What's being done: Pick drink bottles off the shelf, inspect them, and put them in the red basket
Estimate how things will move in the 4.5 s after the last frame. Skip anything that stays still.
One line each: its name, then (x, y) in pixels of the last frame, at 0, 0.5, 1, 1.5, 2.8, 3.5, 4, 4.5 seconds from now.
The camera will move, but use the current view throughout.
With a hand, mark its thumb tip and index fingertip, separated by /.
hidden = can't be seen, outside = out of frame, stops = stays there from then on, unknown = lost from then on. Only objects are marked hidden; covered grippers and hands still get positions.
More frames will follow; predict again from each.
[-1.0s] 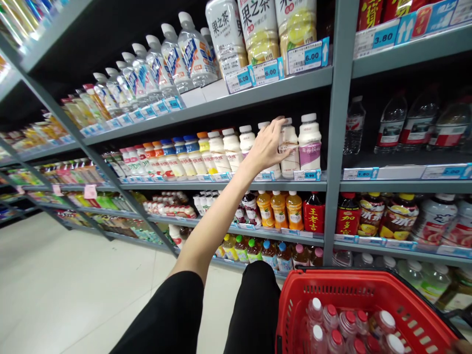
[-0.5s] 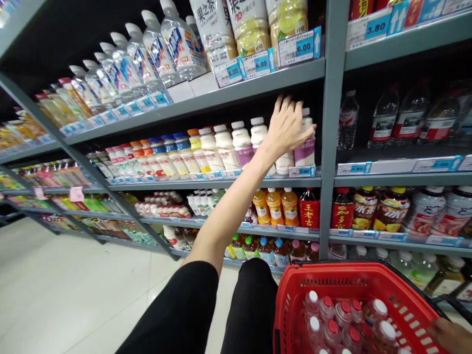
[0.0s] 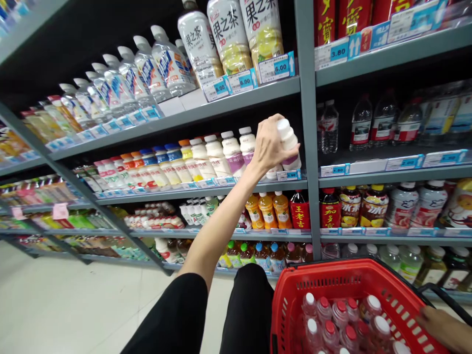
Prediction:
white drink bottle with purple label: (288, 145) (331, 247) (351, 258) (377, 263) (373, 263) (357, 260) (351, 265) (353, 271)
left hand: (297, 144)/(284, 119) (330, 209)/(317, 193) (333, 213)/(341, 213) (340, 221)/(342, 215) (339, 222)/(340, 215) (343, 225)/(353, 222) (341, 226)/(354, 230) (343, 225)/(350, 234)
right hand: (412, 314)/(423, 328) (368, 271)/(351, 276) (372, 277)/(360, 293) (399, 274)/(365, 292) (396, 273)/(359, 287) (349, 284)/(357, 273) (359, 277)/(347, 278) (352, 280)/(360, 286)

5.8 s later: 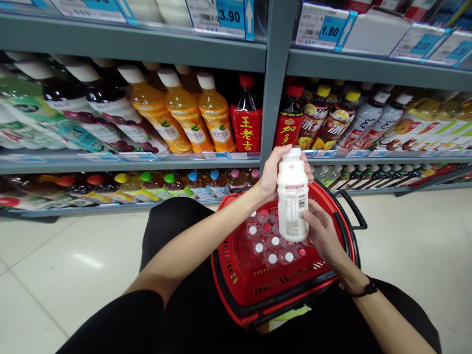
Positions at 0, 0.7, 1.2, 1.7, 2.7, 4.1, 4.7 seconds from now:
right hand: (302, 211)/(296, 200) (299, 211)/(293, 201) (299, 212)/(290, 203) (298, 212)/(290, 203) (299, 212)/(291, 205) (303, 212)/(296, 211) (302, 212)/(296, 211)

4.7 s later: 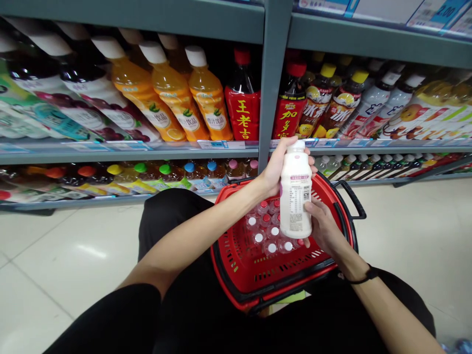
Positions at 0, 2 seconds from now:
white drink bottle with purple label: (296, 191) (329, 197)
left hand: (300, 135)/(308, 154) (346, 192)/(333, 158)
right hand: (303, 202)/(296, 201) (337, 196)/(310, 207)

